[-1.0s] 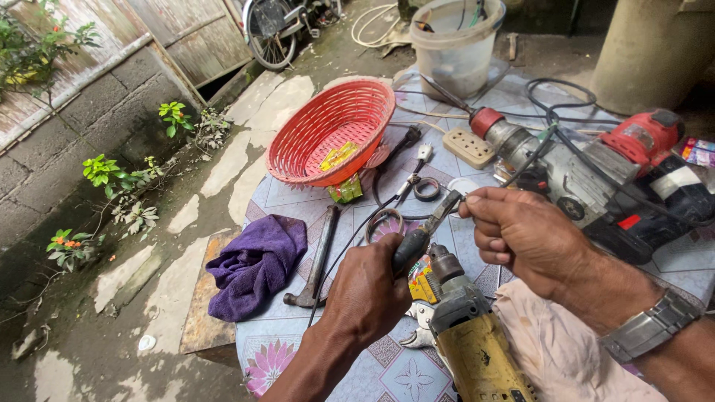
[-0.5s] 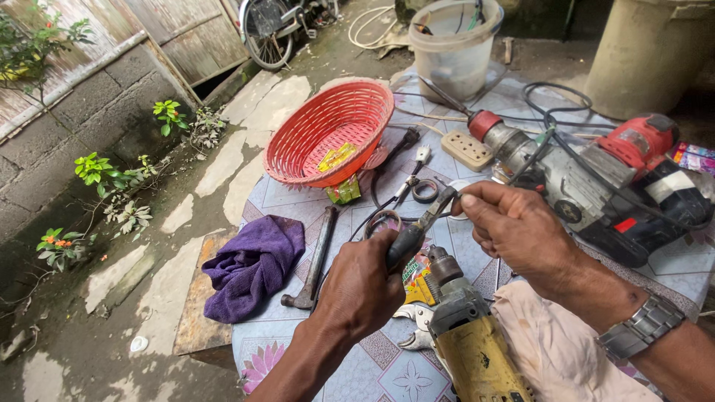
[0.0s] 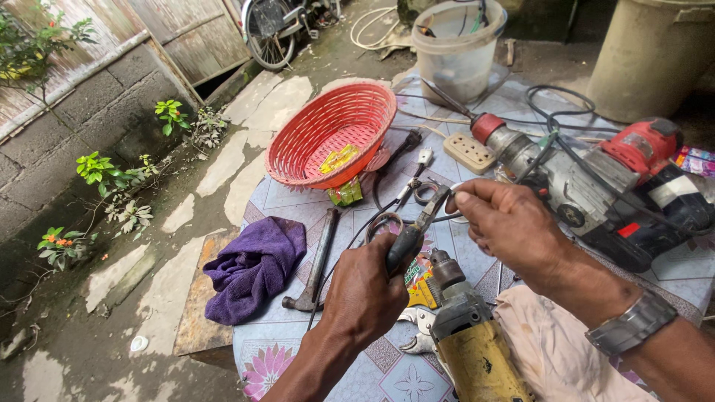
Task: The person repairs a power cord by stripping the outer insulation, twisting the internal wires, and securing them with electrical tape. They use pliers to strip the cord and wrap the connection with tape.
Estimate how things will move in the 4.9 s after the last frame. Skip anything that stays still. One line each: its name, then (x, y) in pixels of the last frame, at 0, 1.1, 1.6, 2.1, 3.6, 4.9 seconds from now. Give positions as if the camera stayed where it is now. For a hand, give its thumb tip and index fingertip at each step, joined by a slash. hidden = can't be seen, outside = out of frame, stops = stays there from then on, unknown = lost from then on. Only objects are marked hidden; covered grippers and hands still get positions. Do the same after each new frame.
left hand: (396, 269)/(402, 253) (391, 277)/(395, 252) (395, 265)/(398, 250) (405, 262)/(401, 255) (389, 267)/(389, 238) (405, 262)/(400, 252)
right hand: (458, 196)/(445, 208) (456, 194)/(445, 218) (445, 205)/(444, 214) (445, 199)/(442, 213) (445, 206)/(445, 221) (450, 203)/(441, 220)

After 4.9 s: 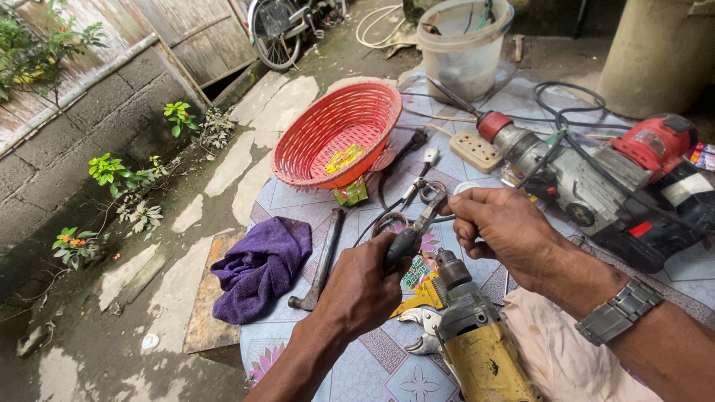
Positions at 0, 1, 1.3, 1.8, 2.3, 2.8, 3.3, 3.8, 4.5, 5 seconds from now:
left hand: (409, 263)/(403, 252) (390, 272)/(397, 250) (387, 274)/(394, 249) (403, 257)/(393, 264) (414, 263)/(402, 275) (417, 264)/(407, 269) (417, 270)/(404, 276) (419, 270)/(411, 275) (411, 272)/(406, 275) (408, 265)/(408, 262)

